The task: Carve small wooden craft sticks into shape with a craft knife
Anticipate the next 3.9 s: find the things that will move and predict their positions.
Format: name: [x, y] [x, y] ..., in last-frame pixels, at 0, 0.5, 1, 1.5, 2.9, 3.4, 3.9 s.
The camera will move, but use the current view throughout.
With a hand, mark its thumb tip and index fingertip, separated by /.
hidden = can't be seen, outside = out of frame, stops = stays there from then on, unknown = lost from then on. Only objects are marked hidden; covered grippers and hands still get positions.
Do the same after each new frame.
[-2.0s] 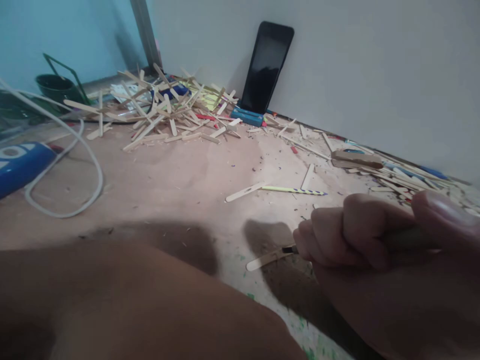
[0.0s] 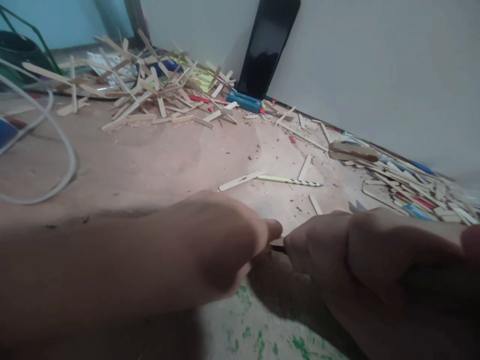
wooden-handled craft knife: [279, 249] [329, 259] hidden [385, 236] [317, 251] hidden hidden
flat wooden craft stick: [276, 242] [264, 248] [269, 246] [270, 256] [271, 243] [277, 243] [265, 250]
left hand: [240, 254]/[260, 255] [239, 265]/[247, 260] [241, 261]/[245, 255] [248, 246]/[241, 251] [251, 248]/[246, 259] [249, 249]/[241, 258] [250, 252]/[246, 259]

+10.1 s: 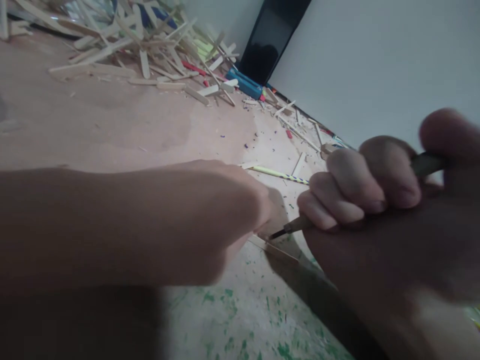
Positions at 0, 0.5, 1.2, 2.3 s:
wooden-handled craft knife: [295, 226] [299, 224] [300, 229] [442, 159]
flat wooden craft stick: [271, 248] [270, 247] [271, 250] [281, 277]
left hand: [229, 233]/[232, 246] [220, 239]/[231, 244] [216, 252]/[228, 243] [228, 241]/[226, 270]
right hand: [353, 61]/[414, 200] [386, 74]/[409, 209] unknown

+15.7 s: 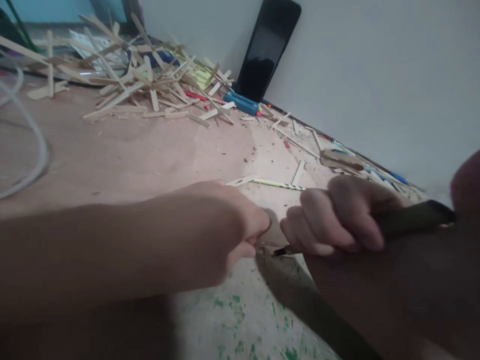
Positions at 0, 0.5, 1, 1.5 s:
wooden-handled craft knife: hidden [386, 232] hidden [411, 263]
flat wooden craft stick: [269, 251] [265, 251] [258, 250] [260, 252]
left hand: [247, 247]/[234, 253] [244, 243]/[239, 254] [226, 254]/[233, 255] [240, 245]/[237, 252]

